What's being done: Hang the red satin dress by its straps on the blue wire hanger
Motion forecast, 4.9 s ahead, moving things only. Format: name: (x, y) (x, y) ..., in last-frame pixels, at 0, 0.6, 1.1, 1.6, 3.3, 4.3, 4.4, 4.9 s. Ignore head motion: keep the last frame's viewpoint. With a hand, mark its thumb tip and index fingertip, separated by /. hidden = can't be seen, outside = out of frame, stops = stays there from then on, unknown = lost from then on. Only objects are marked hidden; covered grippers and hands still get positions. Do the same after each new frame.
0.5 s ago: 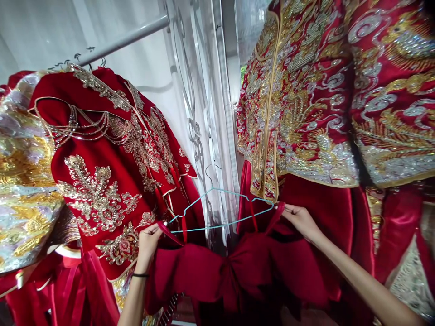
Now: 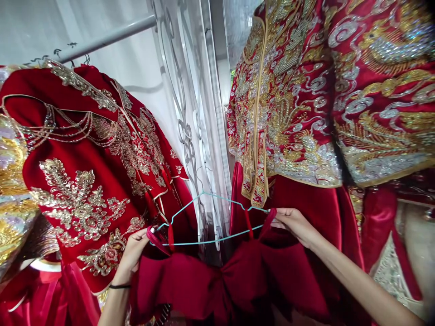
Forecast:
red satin dress with bow: (224, 288) (218, 292) (220, 290) (220, 290) (221, 284) (212, 278) (211, 280) (213, 286)
left hand: (155, 232)/(157, 227) (168, 227)/(167, 227) (172, 230)/(170, 232) (168, 226)/(168, 224) unknown
right hand: (269, 212)/(266, 216) (244, 210)/(247, 216) (249, 213)/(249, 214) (247, 211)/(245, 207) (264, 209)/(270, 218) (239, 203)/(238, 212) (239, 204)/(238, 214) (237, 208)/(237, 218)

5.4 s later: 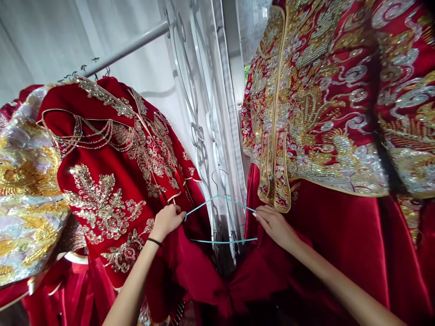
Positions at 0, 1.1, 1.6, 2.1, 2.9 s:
red satin dress with bow: (228, 290) (237, 307) outside (241, 306) (237, 307)
right hand: (254, 213)/(256, 225) (278, 293)/(273, 289) outside unknown

